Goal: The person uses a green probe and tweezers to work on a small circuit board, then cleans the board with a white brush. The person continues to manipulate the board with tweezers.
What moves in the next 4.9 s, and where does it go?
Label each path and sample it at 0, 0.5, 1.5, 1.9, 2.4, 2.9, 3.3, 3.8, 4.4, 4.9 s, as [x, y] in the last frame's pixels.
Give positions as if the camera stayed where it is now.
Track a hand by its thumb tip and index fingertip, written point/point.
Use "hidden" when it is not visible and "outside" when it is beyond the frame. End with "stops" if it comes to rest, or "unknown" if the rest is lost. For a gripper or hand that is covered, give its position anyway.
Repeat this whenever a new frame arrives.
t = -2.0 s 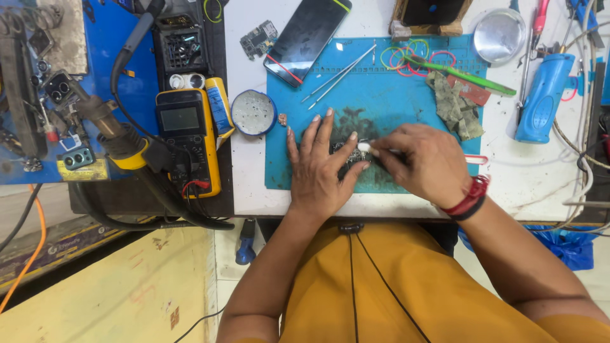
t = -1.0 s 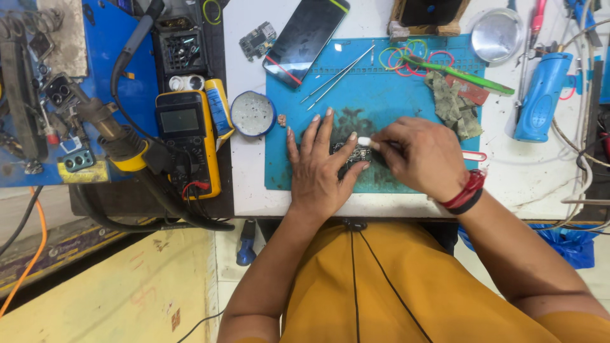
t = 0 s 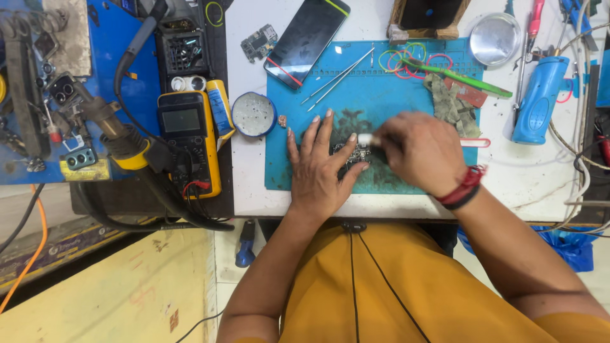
white and red toothbrush: [424, 141] [449, 73] stops
metal tweezers: [340, 76] [340, 76] [395, 93] [390, 107] [388, 106] [386, 105] [386, 108] [387, 107] [387, 107] [371, 64]
right hand: [380, 143]/[380, 138] [386, 102]/[381, 87] [384, 113]/[390, 99] [376, 125]/[382, 114] [374, 127]/[380, 115] [372, 127]/[379, 117] [372, 127]/[380, 118] [371, 127]/[378, 118] [374, 126]/[380, 116] [409, 35]/[473, 3]

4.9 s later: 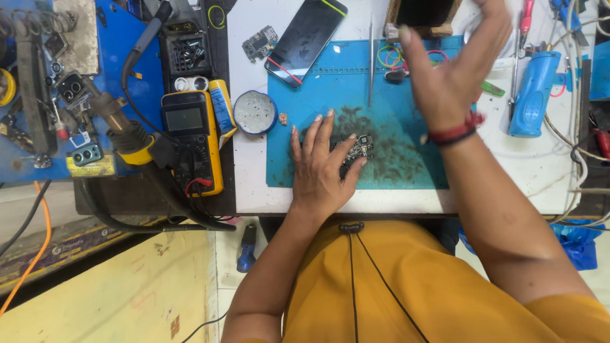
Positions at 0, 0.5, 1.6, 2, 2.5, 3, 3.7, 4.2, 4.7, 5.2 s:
left hand: [362, 162]/[353, 138] [362, 161]/[353, 137] [360, 161]/[348, 134] [358, 161]/[348, 134] [361, 162]/[349, 139] [361, 161]/[350, 138] [361, 162]/[350, 138] [359, 163]/[350, 138] [361, 160]/[345, 129] [373, 172]/[364, 137]
right hand: [408, 34]/[471, 2] outside [419, 24]/outside [392, 65]/[409, 44] [364, 87]/[384, 79] [384, 71]/[404, 54] [383, 70]/[399, 53] [399, 18]/[420, 3] [355, 96]/[379, 72] [361, 84]/[375, 66]

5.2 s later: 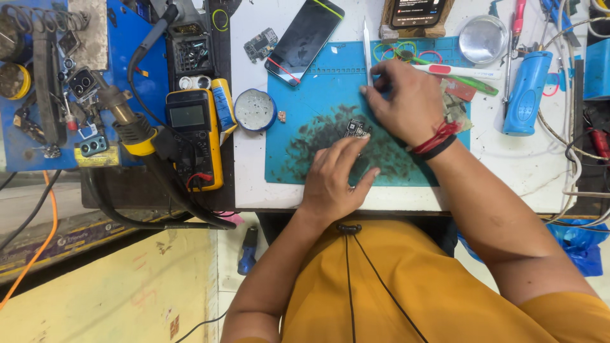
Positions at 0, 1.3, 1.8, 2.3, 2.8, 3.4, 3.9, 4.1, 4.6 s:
metal tweezers: [368, 61] [368, 61] [365, 68] [386, 159] [412, 150] [429, 137] [443, 132] [422, 152] [478, 99]
left hand: [374, 171]/[365, 136] [376, 174]/[370, 145] [374, 174]/[371, 149] [349, 156]/[328, 127] [363, 168]/[368, 155] [369, 173]/[364, 164] [366, 168]/[357, 168] [369, 170]/[365, 160] [368, 168]/[359, 167]
right hand: [363, 85]/[376, 68] [369, 77]/[387, 68] [368, 84]/[380, 62] [393, 167]/[390, 158] [414, 160]/[405, 147] [404, 149]/[402, 141] [417, 138]/[412, 134] [400, 160]/[397, 154] [455, 102]/[444, 113]

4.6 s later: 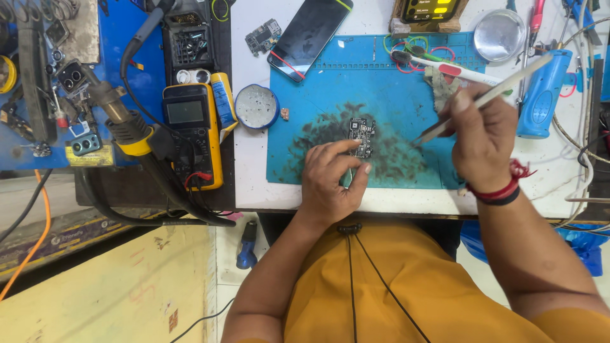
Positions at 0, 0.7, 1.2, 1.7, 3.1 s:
metal tweezers: [484, 99] [441, 12] [435, 52] [412, 131] [415, 121]
left hand: [367, 167]/[358, 166] [369, 165]/[358, 166] [368, 163]/[357, 159] [369, 165]/[366, 159] [366, 160]/[343, 113]
right hand: [459, 101]/[448, 112] [435, 15]/[446, 24] [426, 58]/[421, 63] [405, 125]/[387, 141] [381, 129]/[382, 122]

